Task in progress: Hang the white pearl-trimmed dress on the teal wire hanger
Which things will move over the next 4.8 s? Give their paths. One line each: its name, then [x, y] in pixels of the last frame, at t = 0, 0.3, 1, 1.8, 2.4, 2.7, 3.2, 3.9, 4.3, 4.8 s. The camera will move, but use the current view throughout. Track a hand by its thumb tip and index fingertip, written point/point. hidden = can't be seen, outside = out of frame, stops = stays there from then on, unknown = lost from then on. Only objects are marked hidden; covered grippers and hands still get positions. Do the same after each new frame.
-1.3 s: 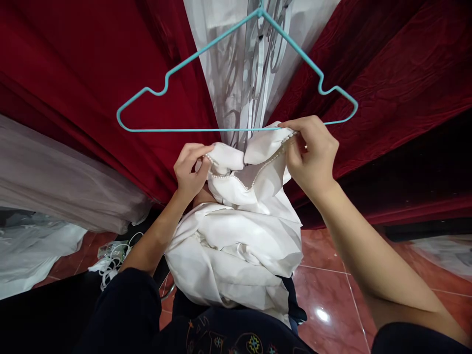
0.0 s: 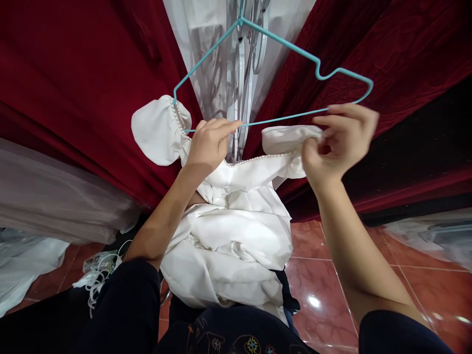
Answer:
white pearl-trimmed dress: [235, 214] [236, 211] [233, 211] [237, 215] [230, 213] [228, 210] [225, 216] [229, 216] stops
teal wire hanger: [251, 81] [250, 80] [250, 81] [245, 84] [240, 84] [237, 86] [235, 86] [241, 86] [239, 83] [245, 82]
left hand: [222, 133]/[243, 128] [223, 137]/[244, 133] [221, 139]/[243, 136] [223, 140]/[239, 133] [174, 107]/[161, 95] [97, 96]/[120, 105] [182, 150]/[193, 149] [194, 143]/[206, 142] [191, 136]/[203, 137] [196, 132]/[204, 136]
right hand: [315, 136]/[316, 120] [387, 67]/[397, 66] [355, 70]/[354, 55] [247, 142]/[240, 135] [242, 143]/[231, 138] [242, 145]/[231, 139] [250, 144]/[233, 139] [256, 137]/[243, 134] [309, 79]/[311, 76] [324, 128]/[317, 120]

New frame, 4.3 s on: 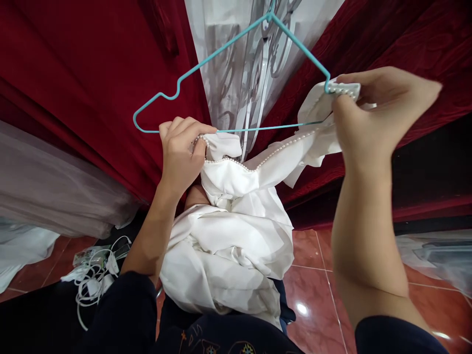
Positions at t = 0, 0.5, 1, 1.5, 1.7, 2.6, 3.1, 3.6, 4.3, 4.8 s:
teal wire hanger: [258, 84] [265, 83] [263, 85] [275, 82] [272, 82] [272, 84] [271, 85] [271, 87] [267, 88] [265, 89]
left hand: [201, 134]/[213, 136] [207, 131]/[214, 135] [207, 135]/[216, 132] [164, 146]/[156, 145] [146, 115]/[132, 111] [204, 81]/[198, 26] [229, 133]/[244, 127] [219, 139]/[241, 132] [200, 117]/[216, 103] [144, 111]/[151, 127]
right hand: [329, 86]/[331, 83] [335, 137]/[330, 129] [303, 135]/[290, 124] [308, 139]/[292, 127] [308, 140]/[292, 128] [309, 139]/[292, 131] [329, 151]/[331, 124] unknown

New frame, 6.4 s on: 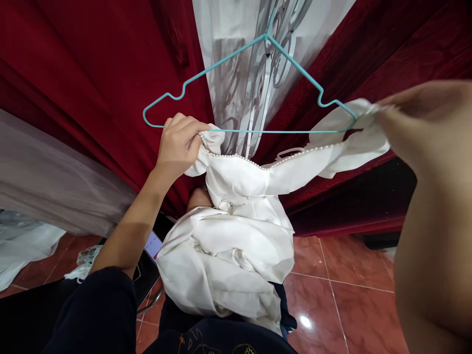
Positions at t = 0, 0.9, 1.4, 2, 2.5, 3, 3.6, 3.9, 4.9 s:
teal wire hanger: [258, 93] [273, 96] [275, 95] [273, 94] [258, 97] [261, 94] [264, 95] [262, 96] [266, 92]
left hand: [199, 134]/[210, 134] [176, 156]/[176, 151] [184, 71]/[181, 50] [233, 142]/[257, 136] [225, 144]/[248, 137] [229, 142]/[250, 137] [188, 105]/[197, 89] [146, 105]/[147, 104] [211, 138]/[225, 136]
right hand: [371, 116]/[365, 109] [299, 141]/[290, 137] [298, 142]/[287, 140] [338, 151]/[353, 130] [353, 90]/[375, 60] [265, 148]/[262, 131] [261, 148]/[254, 135] [270, 149]/[258, 137] [311, 117]/[330, 90]

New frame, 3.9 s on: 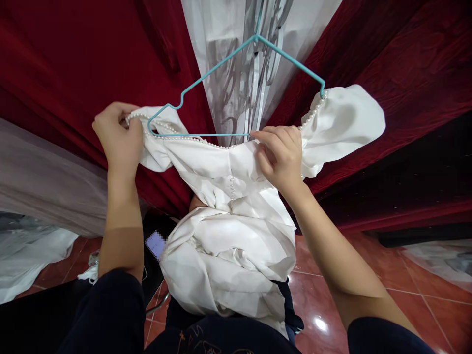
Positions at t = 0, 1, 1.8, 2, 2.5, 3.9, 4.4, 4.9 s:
teal wire hanger: [252, 95] [256, 92] [259, 92] [253, 92] [263, 91] [258, 89] [257, 91] [261, 90]
left hand: [143, 112]/[144, 111] [206, 140]/[220, 137] [199, 137]/[213, 136] [200, 139]/[214, 137] [197, 143]/[209, 136] [226, 138]/[251, 131] [228, 141]/[254, 137] [232, 144]/[254, 137]
right hand: [264, 147]/[251, 136] [304, 113]/[321, 84] [349, 149]/[354, 137] [331, 158]/[365, 148] [289, 137]/[285, 135] [333, 146]/[352, 126] unknown

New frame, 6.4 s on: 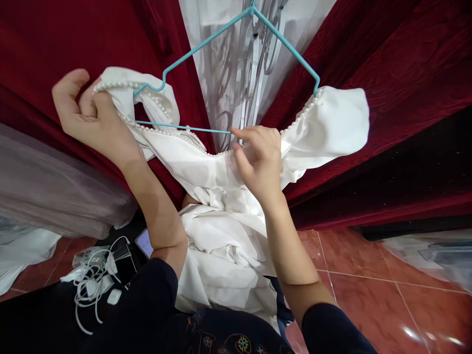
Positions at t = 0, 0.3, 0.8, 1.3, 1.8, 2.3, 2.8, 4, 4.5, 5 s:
white pearl-trimmed dress: [230, 211] [230, 211] [224, 217] [225, 220] [229, 221] [228, 227] [226, 226] [234, 221] [233, 220] [231, 218]
teal wire hanger: [245, 81] [250, 82] [247, 81] [236, 80] [246, 81] [251, 81] [256, 83] [265, 80] [262, 84] [255, 84]
left hand: [98, 107]/[83, 75] [117, 119]/[120, 115] [205, 146]/[212, 141] [196, 141]/[202, 138] [203, 139]/[209, 138] [219, 140]/[219, 140] [201, 163]/[201, 162] [236, 136]/[256, 134] [228, 139]/[252, 135] [227, 139]/[250, 133]
right hand: [239, 144]/[230, 134] [246, 143]/[237, 134] [245, 142]/[233, 135] [315, 100]/[321, 90] [389, 68]/[378, 78] [312, 154]/[317, 149] [263, 139]/[265, 144] [277, 151]/[278, 152] unknown

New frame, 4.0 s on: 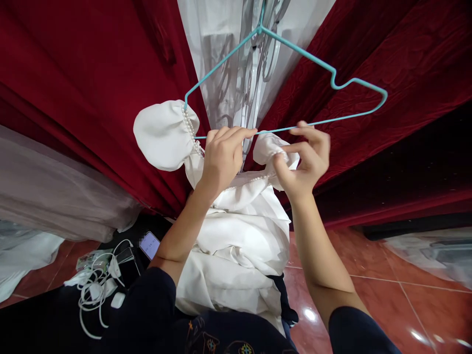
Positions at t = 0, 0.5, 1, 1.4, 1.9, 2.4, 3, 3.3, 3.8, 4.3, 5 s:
white pearl-trimmed dress: [237, 222] [236, 220] [235, 218] [234, 216] [232, 214] [234, 222] [234, 217] stops
teal wire hanger: [265, 88] [262, 92] [256, 92] [260, 89] [261, 90] [255, 90] [252, 88] [250, 90] [262, 89] [274, 89] [270, 90]
left hand: [239, 140]/[258, 138] [231, 143]/[253, 139] [230, 143]/[251, 138] [213, 129]/[226, 119] [127, 115]/[123, 96] [224, 156]/[235, 159] [215, 138]/[224, 138] [211, 137]/[219, 137] [217, 139]/[228, 137] [166, 145]/[156, 142] [241, 136]/[260, 131]

